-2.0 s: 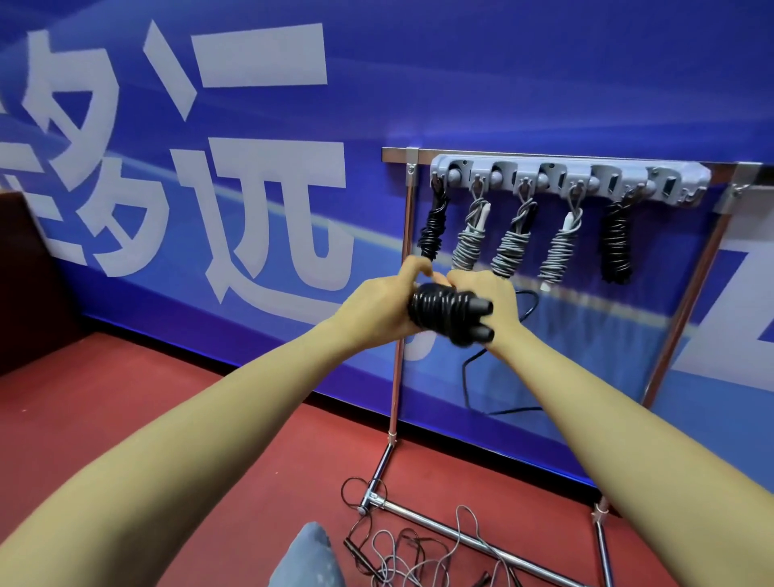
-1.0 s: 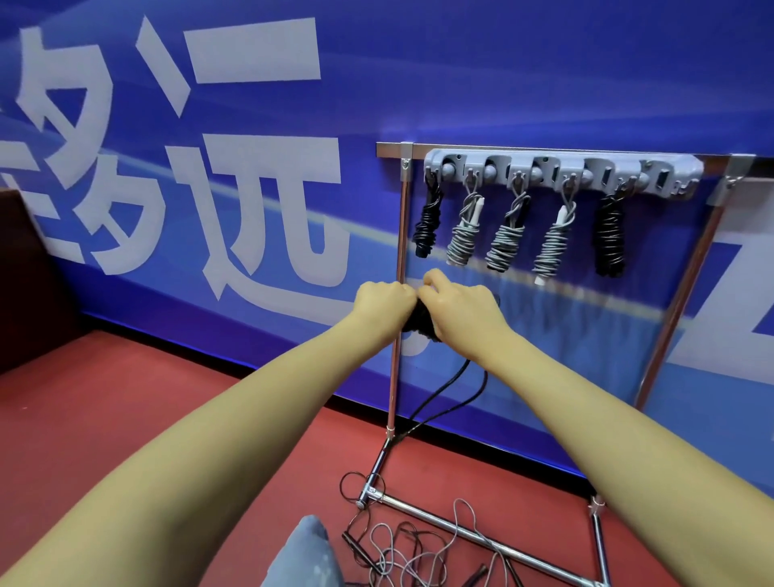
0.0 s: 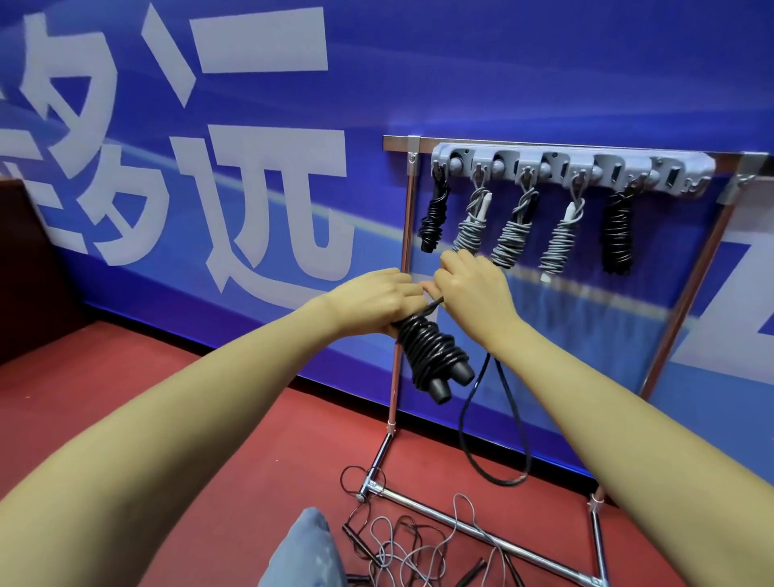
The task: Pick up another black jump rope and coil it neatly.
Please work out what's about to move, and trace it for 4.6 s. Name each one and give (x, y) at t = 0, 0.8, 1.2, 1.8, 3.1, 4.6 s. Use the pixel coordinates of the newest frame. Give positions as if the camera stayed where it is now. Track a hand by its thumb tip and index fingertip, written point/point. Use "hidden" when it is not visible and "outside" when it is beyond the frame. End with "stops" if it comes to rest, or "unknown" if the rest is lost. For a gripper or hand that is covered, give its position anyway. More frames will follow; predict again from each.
black jump rope: (429, 349) (401, 252) (405, 300) (419, 322) (414, 263) (433, 285)
left hand: (416, 328)/(415, 311) (380, 274)/(365, 265) (373, 286)/(379, 282) (383, 285)/(398, 274) (380, 278)/(372, 274) (447, 294)/(428, 266)
right hand: (437, 279)/(456, 300) (413, 290)/(429, 291) (448, 321)/(438, 309) (427, 267)/(439, 275) (415, 299)/(421, 295) (448, 260)/(442, 281)

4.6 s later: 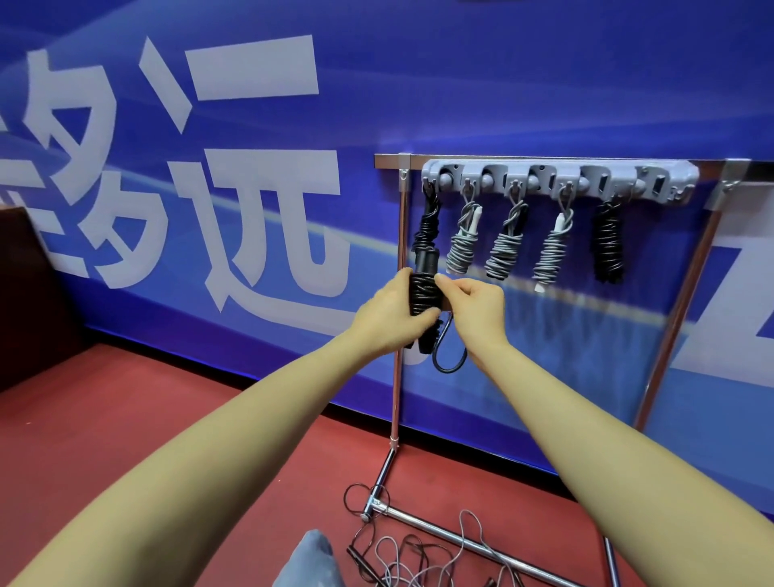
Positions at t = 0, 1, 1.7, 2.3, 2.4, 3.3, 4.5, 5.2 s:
black jump rope: (424, 300) (412, 321) (409, 350) (411, 308) (411, 304) (408, 303) (411, 327) (406, 327)
left hand: (439, 309)/(420, 282) (398, 346)/(400, 326) (394, 359)/(391, 343) (418, 322)/(402, 303) (427, 317)/(406, 299) (409, 313)/(401, 266) (416, 287)/(424, 300) (411, 275)/(414, 305)
right hand: (439, 276)/(434, 296) (442, 319)/(438, 329) (422, 335)/(416, 334) (431, 297)/(427, 286) (435, 290)/(432, 280) (425, 294)/(410, 281) (428, 287)/(426, 287) (426, 297)/(418, 289)

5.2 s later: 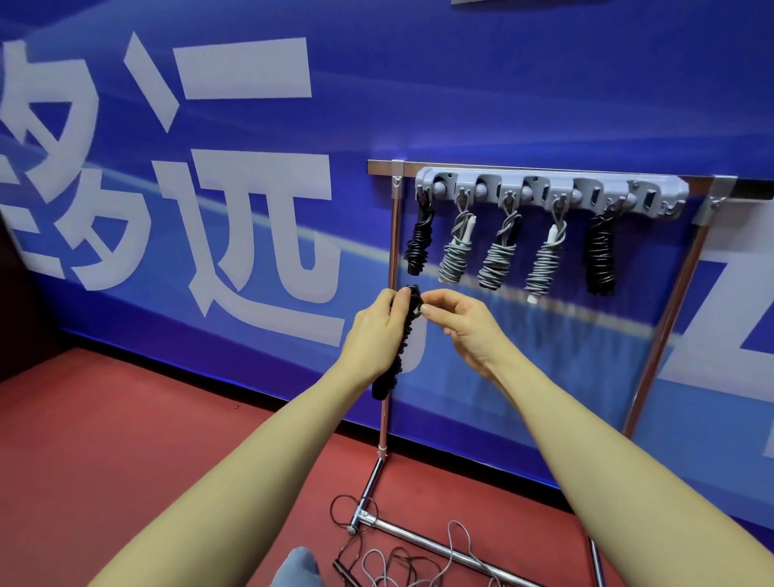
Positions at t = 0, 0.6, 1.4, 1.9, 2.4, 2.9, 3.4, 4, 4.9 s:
black jump rope: (400, 340) (400, 336) (388, 341) (403, 325) (406, 311) (393, 314) (382, 339) (385, 331) (403, 314)
left hand: (406, 287)/(409, 317) (424, 292)/(413, 307) (415, 292)/(394, 309) (421, 331)/(408, 309) (412, 327)/(399, 304) (418, 297)/(397, 304) (406, 296)/(390, 307) (410, 316)/(402, 306) (416, 322)/(400, 300)
right hand: (421, 309)/(413, 301) (418, 304)/(424, 305) (407, 309)/(407, 301) (415, 300)/(419, 295) (421, 297)/(428, 296) (420, 301)/(421, 299) (415, 305)/(411, 299) (409, 297)/(415, 299) (436, 277)/(421, 274)

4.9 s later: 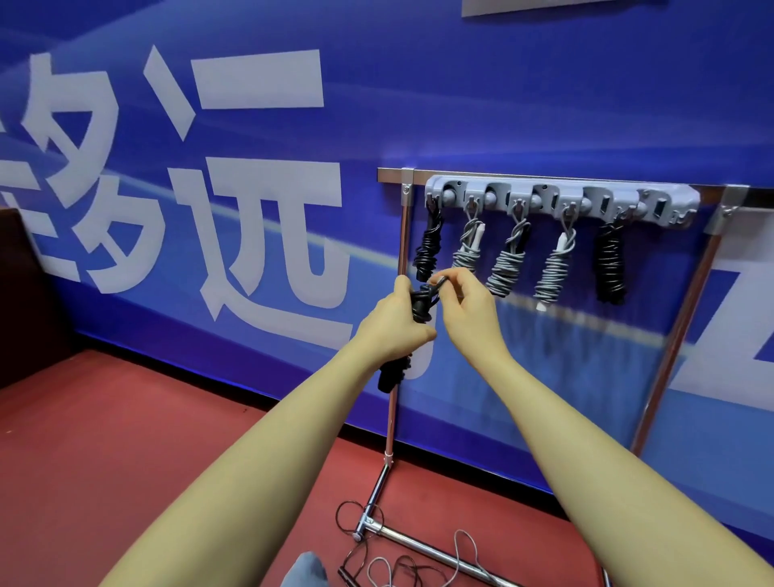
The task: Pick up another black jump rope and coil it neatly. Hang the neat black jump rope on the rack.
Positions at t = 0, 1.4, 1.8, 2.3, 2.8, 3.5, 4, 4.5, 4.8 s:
black jump rope: (412, 321) (491, 343) (577, 318) (652, 288) (653, 289) (657, 278) stops
thin black jump rope: (366, 569) (366, 569) (366, 569) (366, 569) (366, 569) (366, 569) (366, 569) (366, 569) (401, 524)
left hand: (425, 329)/(410, 306) (510, 292)/(511, 293) (608, 255)/(603, 259) (676, 211)/(671, 219) (675, 209)/(670, 221) (603, 275)/(607, 270) (442, 404)/(447, 409) (397, 508)/(401, 508) (393, 555)/(398, 551)
right hand: (445, 284)/(431, 280) (520, 278)/(510, 283) (619, 247)/(606, 245) (693, 215)/(692, 214) (703, 216)/(697, 214) (649, 282)/(637, 275) (489, 403)/(476, 399) (421, 523)/(417, 524) (406, 577)/(408, 574)

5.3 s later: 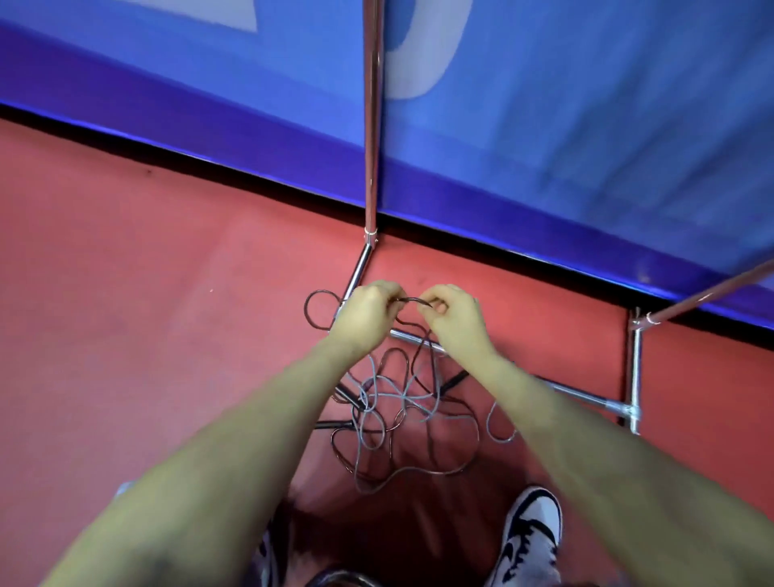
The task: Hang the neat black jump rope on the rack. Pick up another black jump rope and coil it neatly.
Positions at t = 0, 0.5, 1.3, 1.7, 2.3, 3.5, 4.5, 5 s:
thin black jump rope: (417, 339) (482, 318) hidden hidden hidden hidden hidden hidden
left hand: (397, 302)/(402, 302) outside unknown
right hand: (422, 310)/(417, 307) (475, 215)/(455, 155) unknown

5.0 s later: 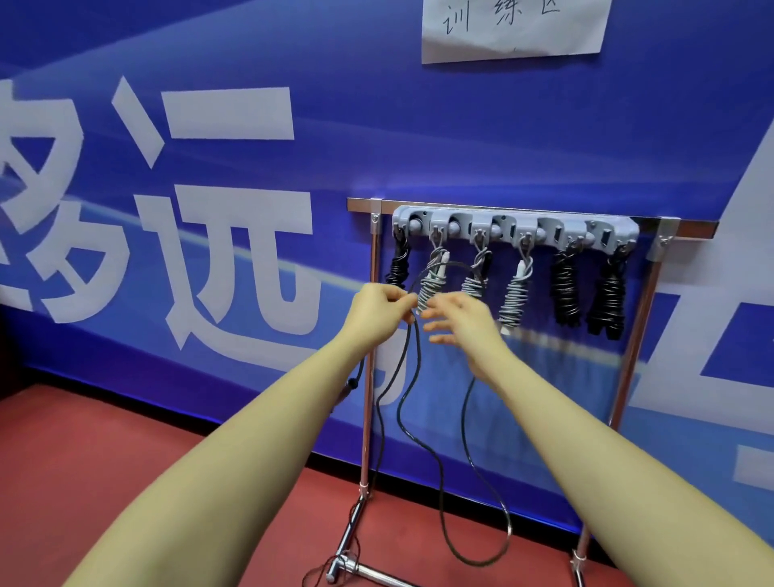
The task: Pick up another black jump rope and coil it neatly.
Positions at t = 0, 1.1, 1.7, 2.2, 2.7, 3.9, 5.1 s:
thin black jump rope: (414, 369) (416, 371) (394, 380) (412, 376) (403, 373) (431, 375) (402, 388)
left hand: (414, 292)/(415, 312) (416, 299)/(415, 312) (409, 329)/(411, 324) (407, 304)/(405, 315) (397, 303)/(407, 305) (413, 338)/(422, 339) (417, 356)/(419, 362)
right hand: (434, 297)/(427, 303) (453, 278)/(441, 288) (456, 277)/(446, 277) (439, 305)/(444, 308) (433, 306)/(423, 307) (457, 282)/(451, 288) (451, 290)/(439, 286)

